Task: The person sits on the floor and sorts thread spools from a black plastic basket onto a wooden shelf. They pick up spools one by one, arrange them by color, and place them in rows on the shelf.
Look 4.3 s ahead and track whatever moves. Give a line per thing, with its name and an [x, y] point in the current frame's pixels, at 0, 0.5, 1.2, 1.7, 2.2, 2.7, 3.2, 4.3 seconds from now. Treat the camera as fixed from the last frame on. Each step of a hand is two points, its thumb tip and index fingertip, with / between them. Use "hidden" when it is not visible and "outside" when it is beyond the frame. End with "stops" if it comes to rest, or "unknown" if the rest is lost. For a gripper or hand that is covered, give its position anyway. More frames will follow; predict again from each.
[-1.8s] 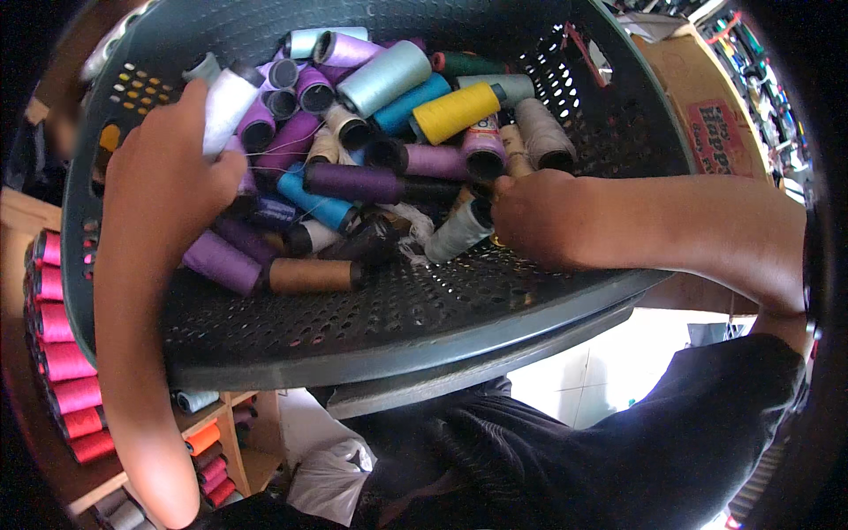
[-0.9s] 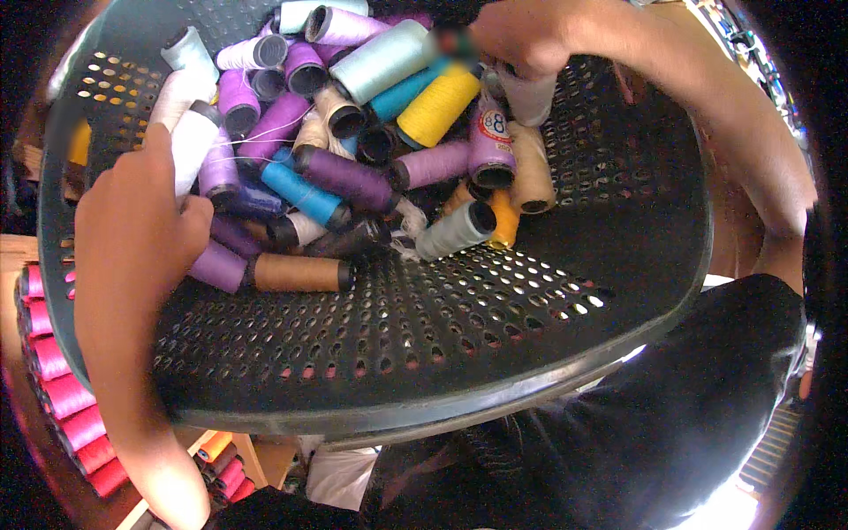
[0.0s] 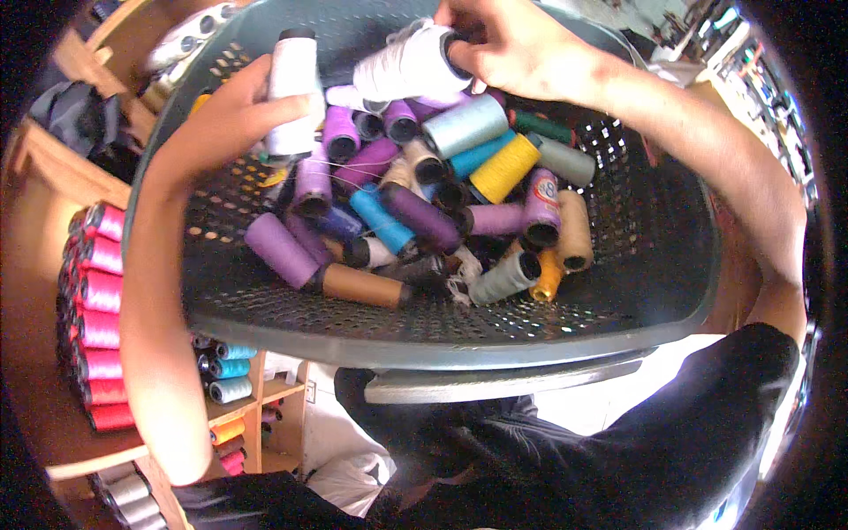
white thread spool with black core: [292, 93] hidden [135, 520] [118, 491] [130, 522] [133, 511] [115, 472] outside
thick silver-white thread spool: [411, 66] [80, 113] [138, 518] [118, 494] [122, 504] [116, 503] outside outside
right hand: [464, 48]/[455, 34] [111, 90]/[84, 40] [157, 494]/[129, 462] [133, 469]/[116, 446] [131, 474]/[112, 449] [137, 469]/[126, 449] [202, 471]/[188, 470] unknown

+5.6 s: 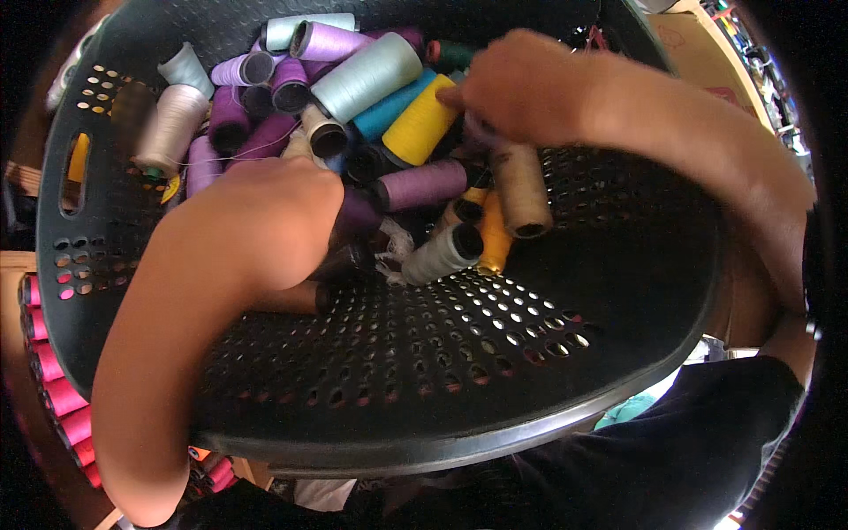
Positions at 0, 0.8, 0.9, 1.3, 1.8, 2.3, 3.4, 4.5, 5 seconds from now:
dark grey thread spool: hidden hidden hidden hidden hidden hidden [297, 153] [222, 110] [59, 286]
lilac thread spool: [420, 185] [439, 179] [399, 182] [223, 93] [272, 109] [261, 109] [261, 109] [261, 109] hidden
purple thread spool with round label: [480, 132] [471, 111] [470, 108] [484, 128] [484, 128] [484, 128] hidden hidden hidden
yellow thread spool: [420, 122] [420, 122] [420, 122] [420, 122] [420, 122] [389, 93] [372, 188] [372, 188] hidden
left hand: [298, 231]/[302, 211] [391, 180]/[400, 154] [376, 162]/[382, 135] [225, 78]/[218, 33] [266, 85]/[255, 59] [353, 174]/[362, 168] [261, 102]/[283, 107] [208, 76]/[209, 78] [51, 334]/[52, 273]
right hand: [494, 121]/[454, 99] [503, 192]/[455, 174] [516, 201]/[454, 185] [524, 252]/[470, 251] [495, 194]/[485, 172] [488, 156]/[433, 120] [514, 195]/[477, 184] [432, 163]/[437, 155] [382, 91]/[339, 48]

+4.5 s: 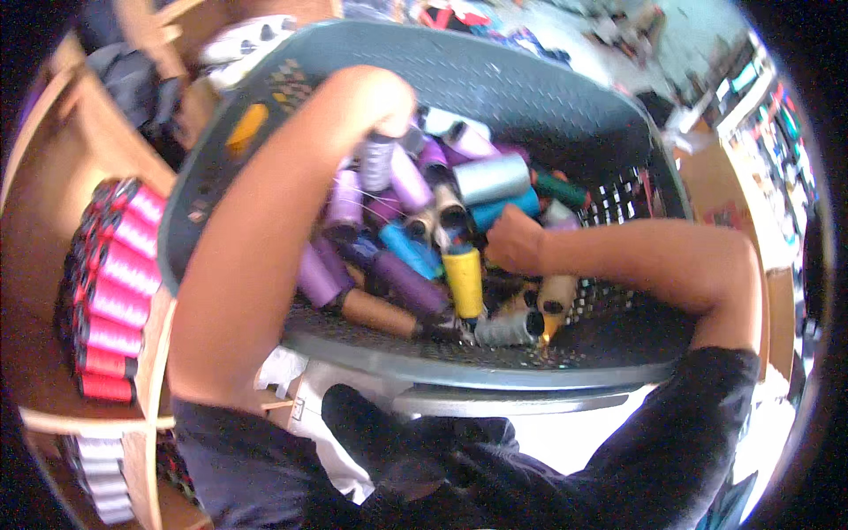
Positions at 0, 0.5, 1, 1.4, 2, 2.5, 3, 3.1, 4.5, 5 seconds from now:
dark grey thread spool: [378, 162] [300, 198] [164, 487] [180, 519] [121, 493] [108, 440] [116, 447] [113, 446] [117, 463] [77, 449]
white thread spool with orange-marked top: hidden hidden [50, 304] [127, 451] [111, 412] [101, 396] [100, 392] [100, 394] [92, 408] [92, 408]
left hand: [378, 130]/[374, 131] [233, 225]/[253, 187] [188, 506]/[161, 486] [211, 513]/[176, 504] [136, 495]/[134, 490] [126, 448]/[107, 432] [130, 453]/[112, 434] [128, 453]/[112, 434] [130, 498]/[118, 497] [79, 479]/[70, 475]
right hand: [509, 261]/[514, 257] [500, 195]/[475, 152] [81, 371]/[25, 354] [153, 472]/[147, 450] [136, 440]/[115, 415] [135, 421]/[138, 416] [148, 434]/[130, 412] [147, 435]/[125, 408] [108, 464]/[102, 444] [56, 440]/[65, 440]

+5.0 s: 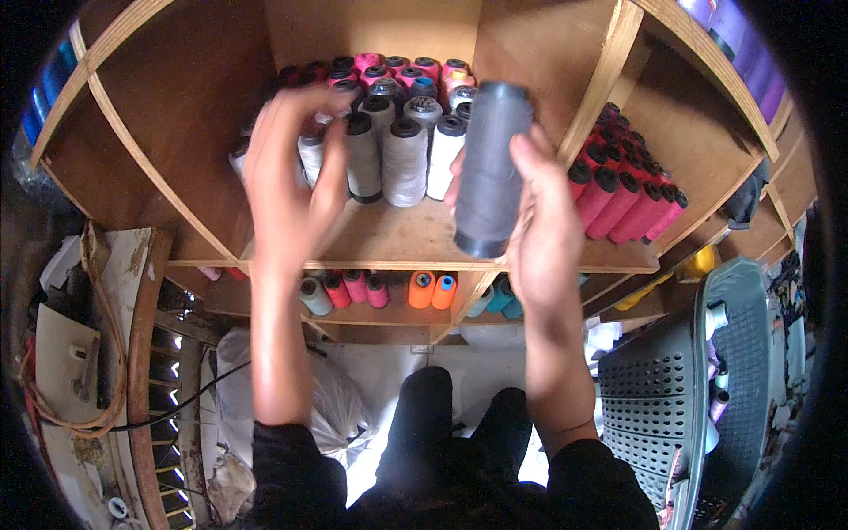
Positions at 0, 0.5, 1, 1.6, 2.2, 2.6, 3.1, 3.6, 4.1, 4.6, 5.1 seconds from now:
dark grey thread spool: [492, 170] [485, 43] [685, 233] [642, 265] [625, 278] [640, 302] [650, 306] [505, 267] [443, 72] [465, 86] [453, 96]
silver thread spool with yellow label: hidden hidden hidden hidden hidden hidden [445, 75] [371, 37] [297, 222] [327, 229] [324, 231]
left hand: [332, 127]/[334, 107] [258, 96]/[268, 72] [200, 83]/[213, 54] [187, 131]/[193, 121] [368, 73]/[389, 56] [471, 105]/[466, 88] [428, 58]/[454, 42] [310, 20]/outside [236, 183]/[274, 164] [282, 177]/[316, 171] [277, 181]/[310, 175]
right hand: [519, 130]/[464, 127] [490, 46]/outside [722, 248]/[738, 197] [651, 275]/[694, 234] [611, 303]/[667, 244] [624, 325]/[678, 270] [634, 327]/[686, 275] [485, 283]/[546, 196] [451, 23]/[466, 16] [468, 76]/[471, 71] [452, 80]/[463, 79]

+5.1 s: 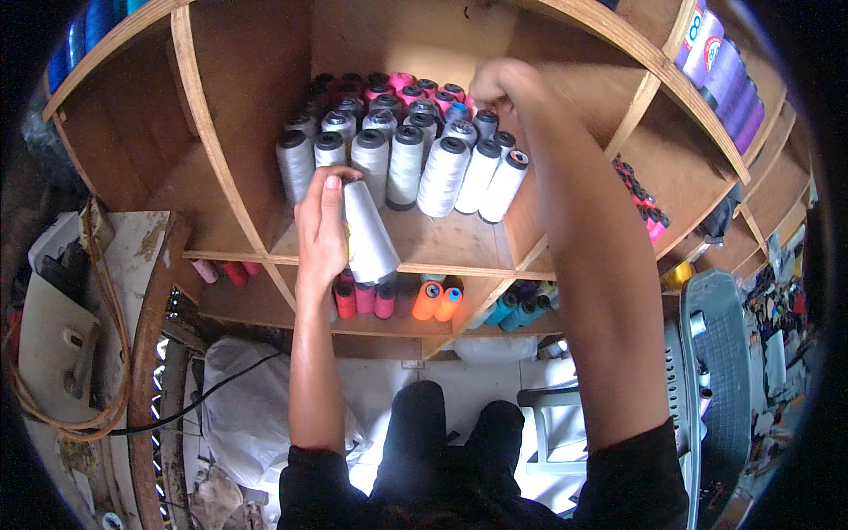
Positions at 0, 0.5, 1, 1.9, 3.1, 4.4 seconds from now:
white thread spool with black core: [477, 176] [477, 176] [477, 176] [477, 176] [482, 189] [475, 198]
white thread spool with orange-marked top: [504, 187] [504, 187] [504, 187] [504, 187] [513, 202] [497, 212]
silver thread spool with yellow label: [367, 231] [358, 235] [353, 201] [417, 165] [416, 203] [457, 170]
left hand: [331, 177]/[355, 177] [322, 176]/[351, 173] [294, 147]/[314, 124] [423, 132]/[412, 102] [411, 176]/[405, 147] [469, 133]/[457, 101]
right hand: [482, 108]/[489, 108] [485, 105]/[492, 102] [475, 122]/[460, 117] [487, 160]/[489, 140] [489, 131]/[499, 127] [474, 142]/[471, 140]

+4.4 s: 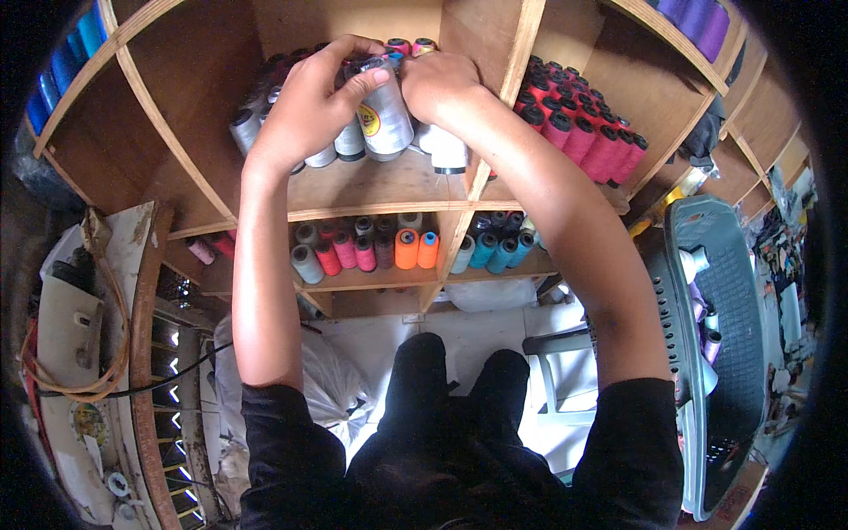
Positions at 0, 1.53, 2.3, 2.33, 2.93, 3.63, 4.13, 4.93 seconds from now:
white thread spool with black core: [425, 138] [299, 205] [246, 167] [246, 167] [227, 169] hidden hidden hidden
white thread spool with orange-marked top: [449, 148] [363, 242] [278, 159] [276, 158] [252, 159] hidden hidden hidden
silver thread spool with yellow label: [382, 110] [422, 124] [422, 124] [422, 124] [422, 124] hidden hidden hidden
left hand: [385, 75]/[374, 50] [326, 225]/[296, 200] [265, 201]/[253, 193] [263, 204]/[253, 195] [264, 204]/[248, 201] [685, 293]/[690, 283] [677, 300]/[679, 295] [679, 249]/[689, 251]
right hand: [414, 85]/[416, 85] [311, 184]/[317, 147] [275, 190]/[298, 170] [274, 190]/[297, 170] [354, 247]/[360, 241] [715, 147]/[720, 144] [643, 310]/[646, 302] [681, 349]/[682, 341]

